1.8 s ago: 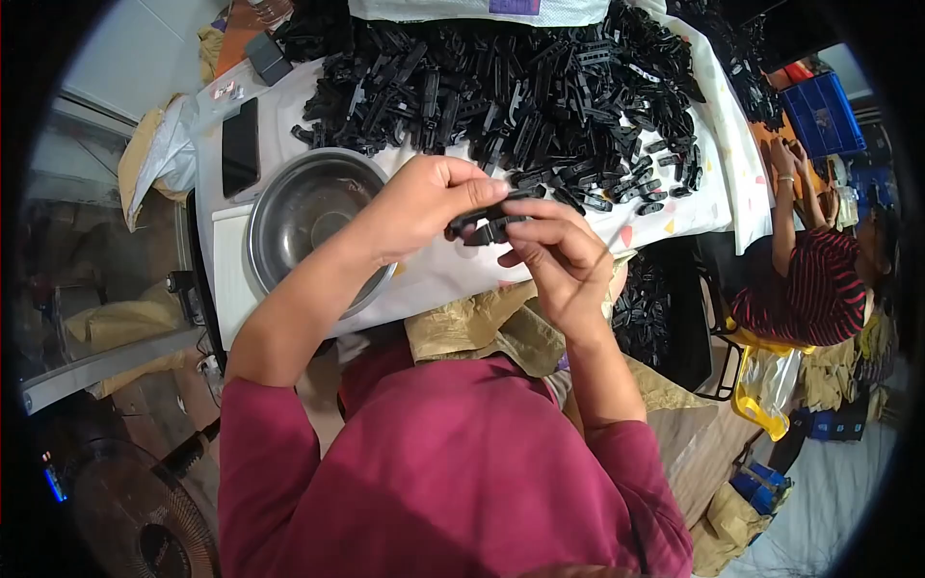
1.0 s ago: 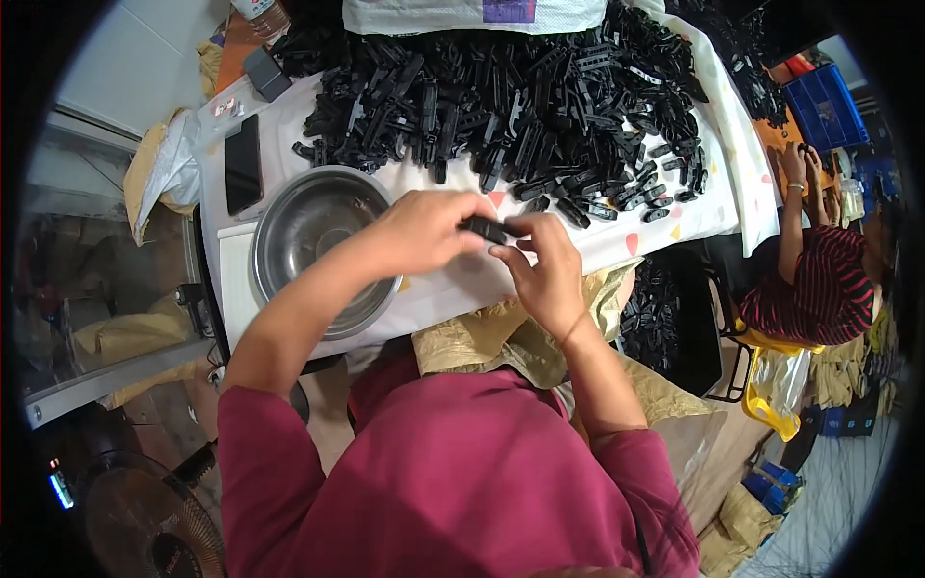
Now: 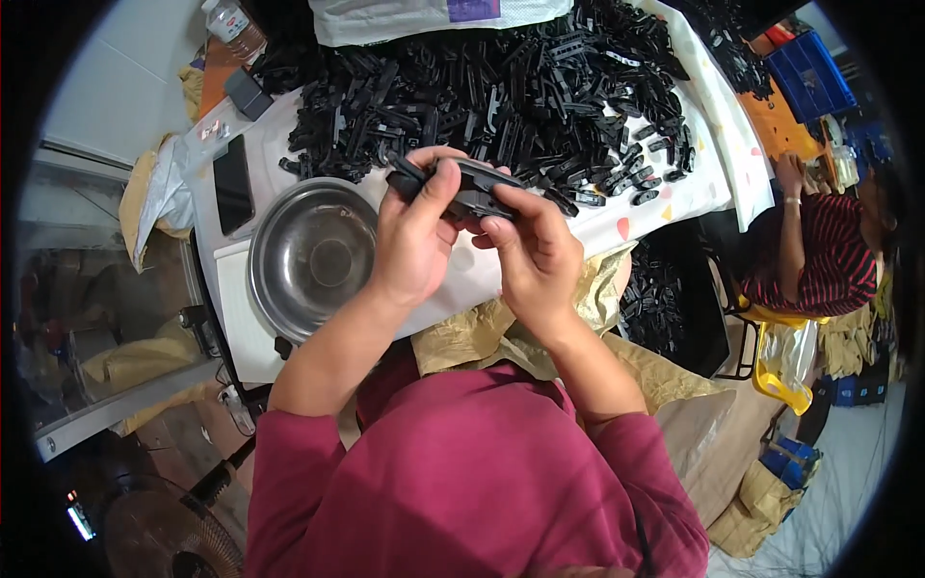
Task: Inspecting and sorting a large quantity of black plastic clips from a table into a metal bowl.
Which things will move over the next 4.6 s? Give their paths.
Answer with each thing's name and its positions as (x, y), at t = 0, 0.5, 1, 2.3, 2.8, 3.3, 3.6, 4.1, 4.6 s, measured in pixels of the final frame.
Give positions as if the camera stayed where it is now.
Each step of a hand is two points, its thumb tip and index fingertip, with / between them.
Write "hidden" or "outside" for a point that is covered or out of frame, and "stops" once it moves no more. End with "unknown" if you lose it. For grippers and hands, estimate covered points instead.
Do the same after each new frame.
black plastic clip: (406, 181) (455, 262) (399, 316) hidden hidden hidden hidden hidden hidden
long black clip piece: (477, 173) (483, 198) (469, 161) hidden hidden hidden hidden hidden hidden
black plastic clip: (480, 207) (484, 218) (473, 174) hidden hidden hidden hidden hidden hidden
long black clip piece: hidden hidden hidden hidden (477, 170) (499, 207) (486, 211) hidden hidden
black plastic clip: hidden hidden hidden (528, 209) (519, 198) (510, 225) (491, 217) (465, 156) (440, 102)
black plastic clip: hidden hidden hidden hidden hidden hidden hidden (509, 204) (526, 195)
left hand: (433, 157)/(458, 153) (475, 250)/(482, 182) (474, 178)/(469, 144) (436, 128)/(420, 123) (495, 157)/(482, 142) (511, 273)/(515, 193) (477, 236)/(486, 199) (402, 110)/(405, 106) (473, 123)/(457, 115)
right hand: (487, 221)/(489, 187) (492, 237)/(503, 209) (480, 192)/(496, 168) (536, 200)/(546, 189) (539, 197)/(537, 176) (522, 228)/(532, 207) (495, 230)/(507, 194) (519, 213)/(525, 202) (542, 205)/(537, 182)

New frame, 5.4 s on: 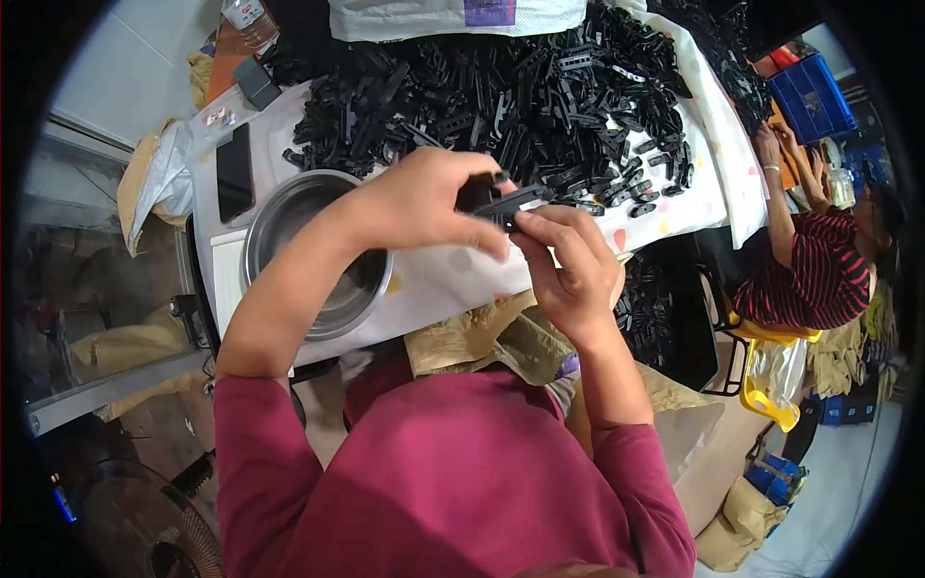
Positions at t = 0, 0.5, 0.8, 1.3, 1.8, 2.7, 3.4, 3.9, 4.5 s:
black plastic clip: (506, 211) (437, 230) (421, 135) (419, 127) (422, 173) (412, 257) hidden hidden hidden
long black clip piece: hidden hidden hidden hidden (488, 170) (494, 232) hidden hidden hidden
black plastic clip: hidden hidden hidden (567, 211) (529, 209) (486, 251) hidden hidden hidden
long black clip piece: hidden hidden hidden hidden hidden hidden hidden (468, 168) (491, 188)
black plastic clip: hidden hidden hidden hidden hidden hidden hidden (575, 208) (480, 210)
left hand: (507, 233)/(493, 205) (440, 258)/(454, 210) (419, 144)/(420, 126) (438, 141)/(428, 133) (474, 181)/(470, 163) (482, 278)/(478, 217) (349, 234)/(331, 208) (461, 179)/(449, 167) (443, 171)/(476, 168)
right hand: (522, 236)/(525, 216) (475, 251)/(480, 209) (487, 185)/(491, 183) (558, 229)/(570, 218) (554, 214)/(554, 186) (500, 274)/(513, 244) (550, 245)/(562, 228) (587, 221)/(591, 205) (511, 212)/(508, 213)

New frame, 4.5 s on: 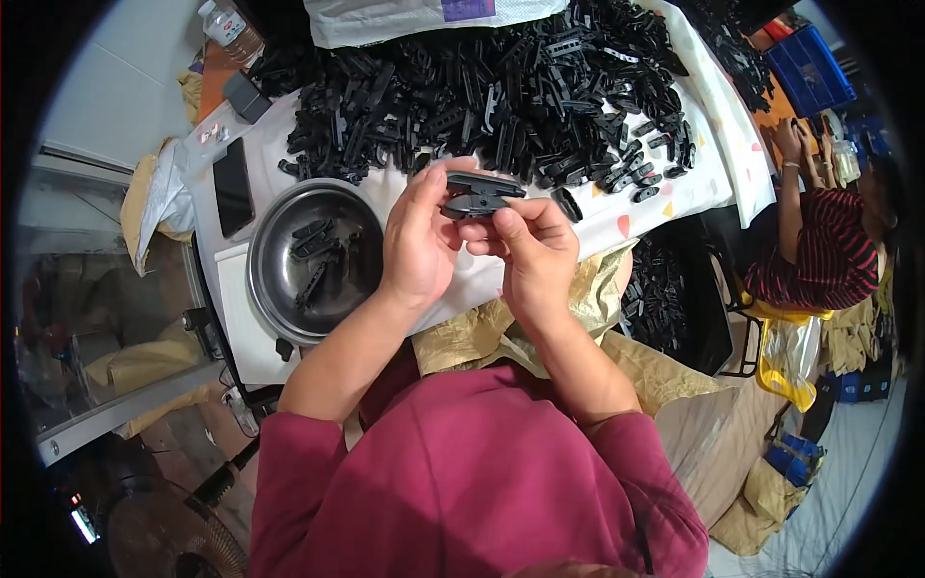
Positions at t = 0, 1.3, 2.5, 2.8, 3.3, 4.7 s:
black plastic clip: hidden (566, 194) (419, 134) (426, 147) (441, 176) hidden
black plastic clip: hidden hidden hidden (560, 183) (502, 184) hidden
left hand: (432, 170)/(467, 164) (483, 108)/(465, 109) (455, 167)/(452, 129) (469, 121)/(443, 125) (493, 192)/(475, 169) (479, 98)/(464, 95)
right hand: (506, 207)/(504, 207) (564, 207)/(571, 187) (577, 188)/(576, 165) (555, 186)/(563, 170) (521, 207)/(535, 196) (539, 196)/(543, 178)

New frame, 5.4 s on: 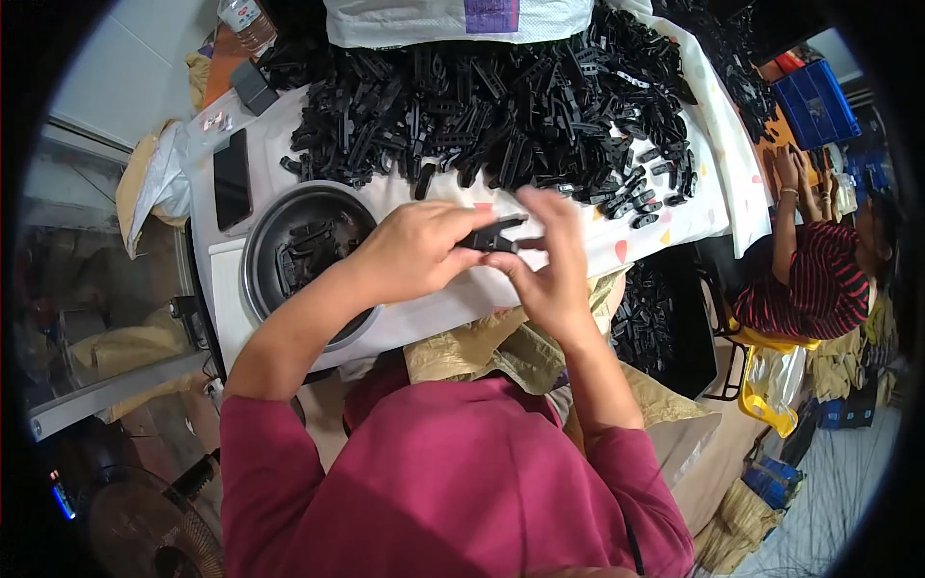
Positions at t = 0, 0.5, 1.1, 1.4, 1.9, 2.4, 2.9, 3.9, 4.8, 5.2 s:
black plastic clip: (488, 237) (384, 131) (432, 138) (441, 183) hidden hidden hidden hidden hidden hidden
black plastic clip: hidden (428, 178) (491, 190) (487, 204) (477, 219) (488, 138) (477, 165) (478, 183) hidden hidden
black plastic clip: hidden hidden hidden hidden hidden (586, 207) (531, 180) (509, 239) (475, 238) hidden
left hand: (478, 260)/(491, 216) (400, 147)/(399, 124) (466, 157)/(462, 156) (477, 202)/(480, 181) (464, 236)/(477, 197) (488, 148)/(482, 134) (514, 186)/(519, 173) (511, 208)/(515, 202) (460, 266)/(473, 222) (374, 250)/(376, 202)
right hand: (493, 254)/(513, 224) (433, 213)/(433, 186) (509, 201)/(505, 179) (507, 213)/(509, 194) (517, 225)/(527, 189) (588, 214)/(596, 204) (541, 195)/(560, 182) (531, 251)/(532, 237) (496, 265)/(508, 224) (603, 218)/(602, 204)

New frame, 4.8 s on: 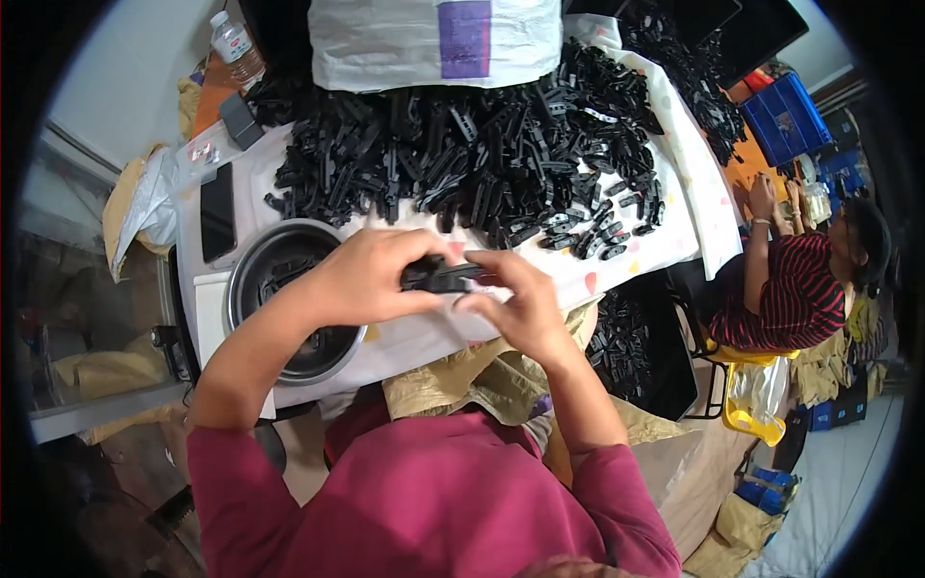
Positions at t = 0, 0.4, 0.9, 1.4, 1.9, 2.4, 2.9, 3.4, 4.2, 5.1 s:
long black clip piece: hidden hidden (438, 177) (468, 225) (476, 259) (441, 252) hidden hidden hidden hidden
black plastic clip: hidden (556, 239) (546, 250) (513, 234) (488, 279) (453, 269) hidden hidden (449, 210) hidden
black plastic clip: hidden hidden hidden hidden hidden (541, 248) (528, 260) (525, 251) (489, 254) (493, 278)
left hand: (430, 303)/(441, 260) (350, 289)/(351, 243) (436, 172)/(429, 172) (467, 237)/(470, 199) (474, 296)/(474, 236) (442, 275)/(452, 231) (439, 176)/(432, 174) (419, 182)/(426, 170) (484, 222)/(485, 233) (480, 290)/(491, 253)
right hand: (464, 300)/(474, 261) (569, 250)/(568, 236) (554, 254)/(557, 244) (548, 228)/(532, 228) (522, 283)/(516, 268) (461, 293)/(486, 265) (536, 275)/(544, 260) (533, 263)/(530, 251) (499, 267)/(511, 241) (491, 301)/(514, 274)

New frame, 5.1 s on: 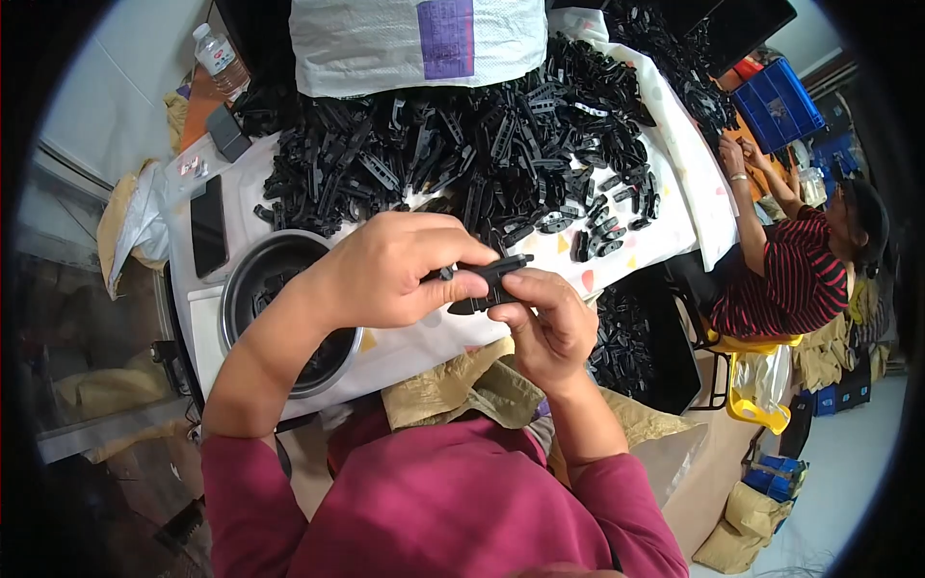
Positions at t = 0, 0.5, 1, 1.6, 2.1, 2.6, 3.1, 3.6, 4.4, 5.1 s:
long black clip piece: hidden hidden hidden (418, 225) (448, 258) (433, 281) hidden hidden hidden hidden
black plastic clip: hidden hidden hidden (494, 238) (455, 282) (441, 291) (420, 203) (395, 211) (414, 256) hidden
black plastic clip: hidden hidden hidden hidden hidden hidden hidden (462, 262) (458, 282) (322, 303)
left hand: (476, 299)/(485, 260) (454, 311)/(468, 270) (340, 301)/(338, 268) (416, 224)/(410, 228) (445, 281)/(433, 247) (434, 310)/(435, 260) (416, 214)/(414, 197) (414, 235)/(403, 213) (455, 289)/(451, 266) (324, 315)/(315, 274)
right hand: (487, 309)/(510, 281) (472, 310)/(496, 264) (514, 268)/(519, 251) (489, 251)/(507, 257) (465, 300)/(472, 276) (453, 313)/(472, 278) (474, 259)/(481, 253) (461, 252)/(466, 237) (467, 302)/(479, 287) (444, 253)/(440, 226)

